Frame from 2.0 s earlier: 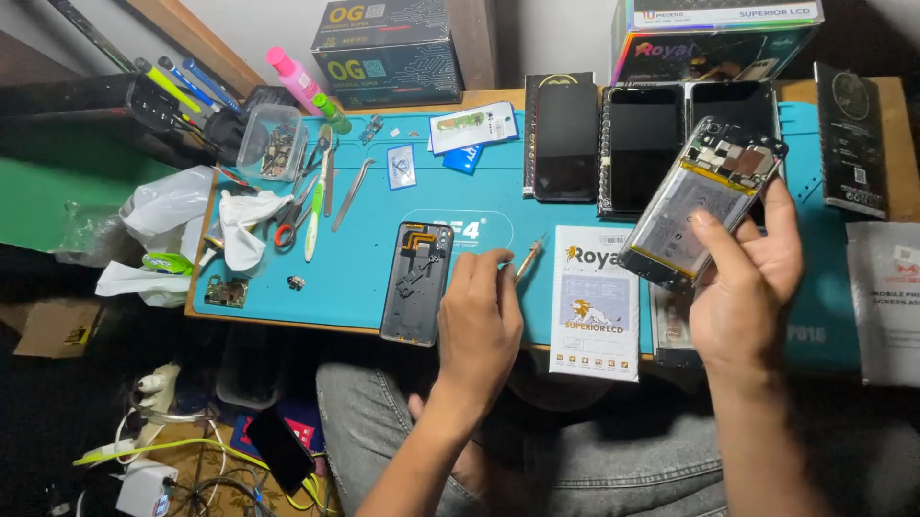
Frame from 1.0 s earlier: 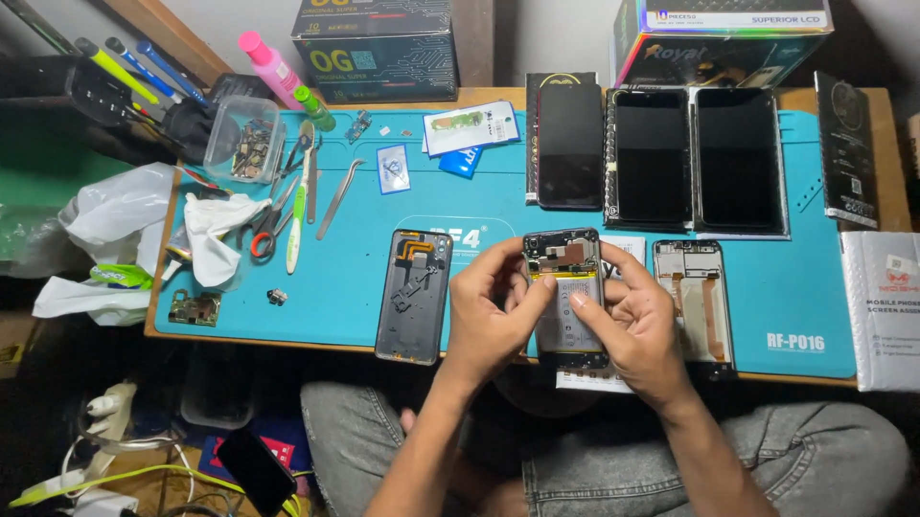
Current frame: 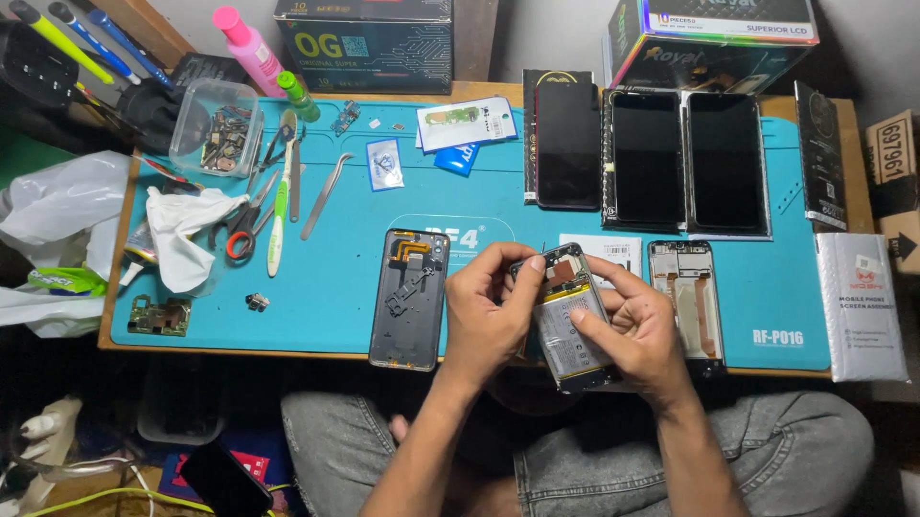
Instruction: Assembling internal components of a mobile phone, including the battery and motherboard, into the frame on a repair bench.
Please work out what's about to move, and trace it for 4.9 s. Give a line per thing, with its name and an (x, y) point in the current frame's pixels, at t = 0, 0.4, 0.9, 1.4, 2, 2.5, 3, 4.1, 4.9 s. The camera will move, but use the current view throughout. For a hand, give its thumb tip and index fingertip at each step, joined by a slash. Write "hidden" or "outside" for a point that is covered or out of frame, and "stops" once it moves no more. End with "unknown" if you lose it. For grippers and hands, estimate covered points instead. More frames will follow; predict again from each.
opened phone with battery and motherboard: (568, 317) (580, 312) (584, 322) (583, 324) (585, 326) (585, 325) (569, 320) (601, 275) (599, 285)
left hand: (538, 264)/(542, 262) (543, 288)/(548, 246) (545, 302)/(551, 258) (548, 304)/(552, 259) (553, 304)/(556, 261) (554, 304)/(557, 259) (548, 292)/(543, 255) (565, 306)/(557, 253) (570, 301)/(571, 275)
right hand: (578, 317)/(576, 260) (599, 287)/(600, 254) (596, 284)/(591, 261) (596, 286)/(593, 261) (600, 287)/(596, 263) (598, 287)/(594, 264) (578, 313)/(586, 260) (600, 291)/(640, 228) (604, 297)/(635, 231)

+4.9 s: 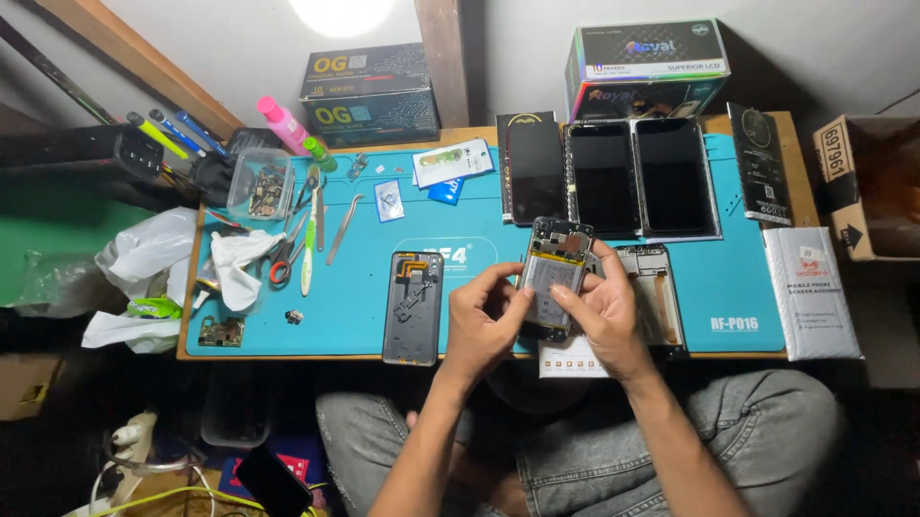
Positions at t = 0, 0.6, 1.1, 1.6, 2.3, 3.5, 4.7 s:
opened phone with battery and motherboard: (552, 280) (556, 279) (544, 281) (547, 281) (546, 288) (584, 320) (573, 318)
left hand: (528, 294)/(528, 273) (531, 292)/(532, 277) (525, 296)/(522, 280) (525, 293)/(523, 277) (526, 282)/(524, 288) (475, 313)/(470, 289) (555, 367)/(531, 369)
right hand: (556, 290)/(580, 237) (559, 292)/(582, 239) (553, 295)/(576, 240) (565, 283)/(579, 239) (566, 279)/(573, 240) (582, 314)/(598, 281) (619, 329)/(678, 301)

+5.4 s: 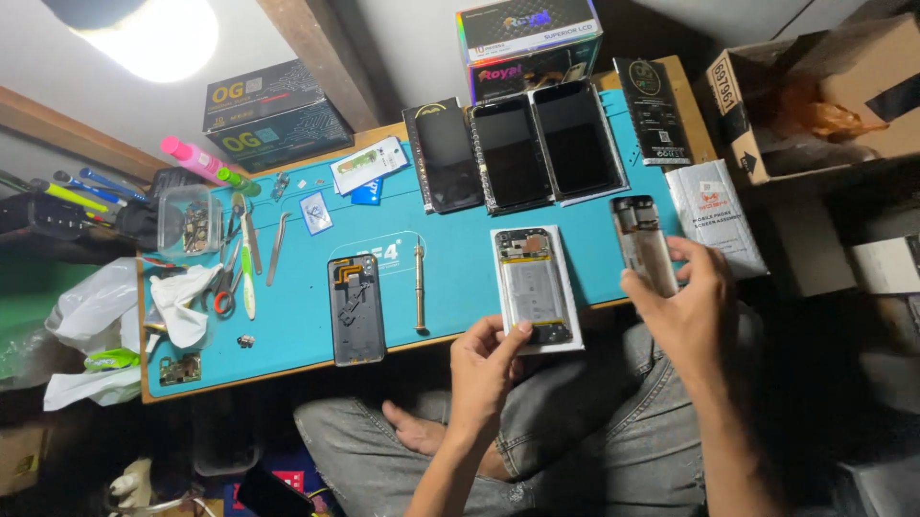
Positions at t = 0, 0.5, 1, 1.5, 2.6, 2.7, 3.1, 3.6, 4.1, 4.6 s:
opened phone with battery and motherboard: (533, 286) (625, 253) (622, 251) stops
phone screen and frame assembly: (644, 253) (723, 240) (663, 232) (658, 229) (436, 267) (429, 268) (417, 261) (407, 250) (408, 250) (436, 249)
white Royal LCD envelope: (536, 290) (623, 254) (615, 254) (612, 257) stops
left hand: (522, 327)/(524, 330) (626, 292)/(591, 272) (611, 306)/(591, 267) (620, 313)/(597, 279) (467, 271)/(450, 245) (452, 266)/(449, 247) (448, 267)/(447, 242) (453, 271)/(450, 239) (471, 276)/(455, 239) (450, 274)/(440, 245)
right hand: (630, 278)/(668, 243) (679, 270)/(730, 238) (646, 249)/(660, 229) (639, 248)/(658, 224) (486, 261)/(491, 232) (485, 262)/(488, 233) (486, 263)/(490, 234) (486, 260)/(475, 229) (485, 254)/(472, 246) (525, 228)/(482, 245)

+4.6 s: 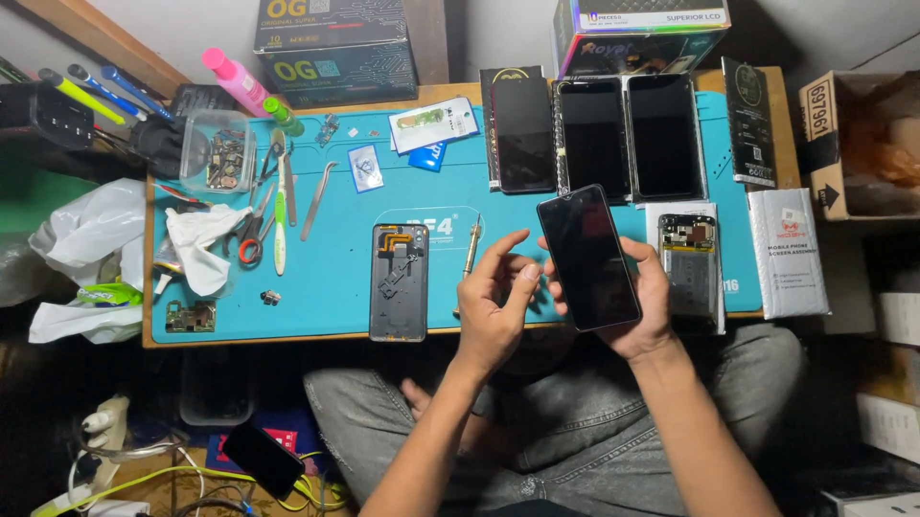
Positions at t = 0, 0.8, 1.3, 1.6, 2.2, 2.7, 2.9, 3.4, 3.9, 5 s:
phone screen and frame assembly: (588, 258) (576, 225) (599, 287) (607, 267) (544, 251) (558, 243) (546, 257) (560, 257) (561, 257) (803, 231)
left hand: (535, 269)/(527, 233) (701, 331)/(619, 215) (602, 211)/(549, 133) (581, 275)/(553, 221) (552, 305)/(542, 265) (555, 331)/(564, 273) (542, 296)/(508, 238) (558, 310)/(519, 247) (573, 300)/(563, 258) (607, 261)/(592, 231)
right hand: (626, 229)/(568, 239) (645, 257)/(606, 249) (636, 270)/(589, 263) (647, 264)/(607, 226) (576, 300)/(571, 265) (566, 300)/(566, 257) (590, 293)/(547, 267) (572, 313)/(549, 268) (578, 328)/(579, 256) (788, 282)/(874, 243)

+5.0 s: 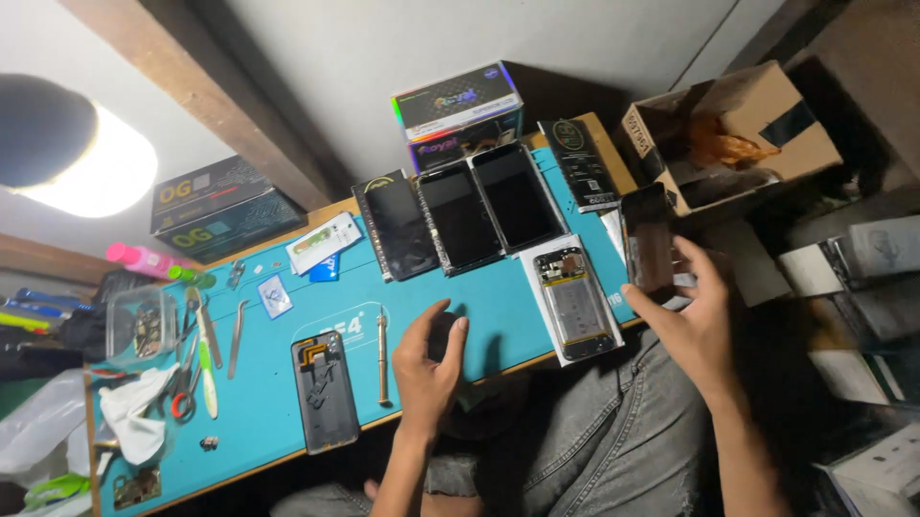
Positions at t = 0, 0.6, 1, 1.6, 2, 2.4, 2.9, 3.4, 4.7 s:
dark phone back cover: (325, 391) (325, 391) (325, 391) (312, 390) (289, 391) (296, 387) (344, 356) (437, 346) (445, 344)
left hand: (467, 321)/(450, 300) (464, 332)/(453, 312) (337, 384)/(331, 372) (282, 427)/(277, 424) (255, 425)/(247, 421) (262, 424)/(257, 414) (305, 396)/(306, 383) (407, 381)/(403, 366) (425, 377)/(421, 365)
right hand: (621, 291)/(671, 241) (645, 293)/(684, 251) (483, 327)/(487, 288) (397, 331)/(390, 319) (395, 330)/(389, 321) (397, 332)/(391, 323) (399, 339)/(396, 331) (455, 344)/(452, 313) (472, 355)/(469, 319)

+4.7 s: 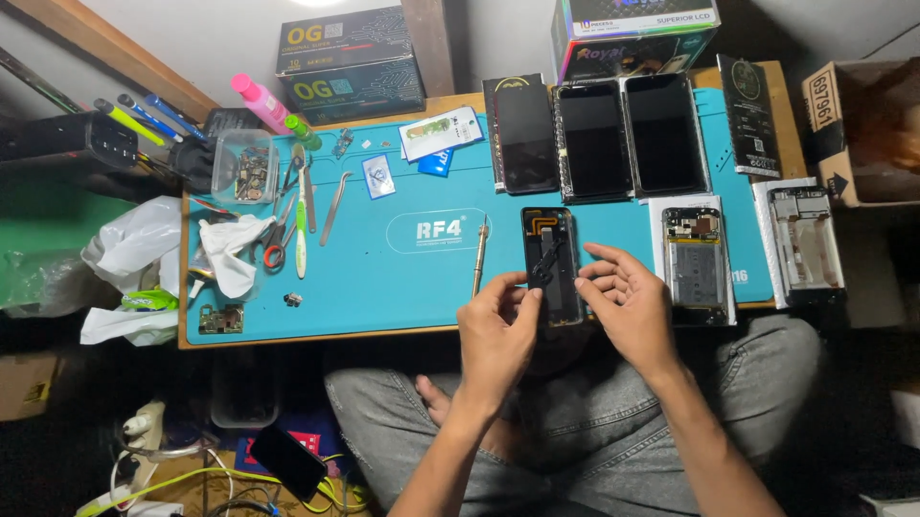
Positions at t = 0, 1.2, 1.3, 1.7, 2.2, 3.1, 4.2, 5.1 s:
dark phone back cover: (553, 267) (543, 261) (543, 261) (543, 261) (543, 261) (543, 261) (519, 236) (540, 272)
black OG pouch: (749, 118) (749, 118) (749, 118) (749, 118) (749, 118) (820, 81) (571, 381) (560, 367)
left hand: (536, 294)/(531, 281) (517, 284)/(505, 274) (488, 270)/(485, 266) (463, 252)/(465, 254) (471, 250)/(471, 247) (470, 244)/(468, 240) (480, 226)/(478, 242) (502, 258)/(512, 230)
right hand: (579, 286)/(584, 248) (580, 279)/(583, 249) (586, 266)/(587, 238) (589, 254)/(585, 243) (599, 249)/(595, 249) (859, 117)/(870, 108) (603, 312)/(531, 354) (590, 290)/(509, 347)

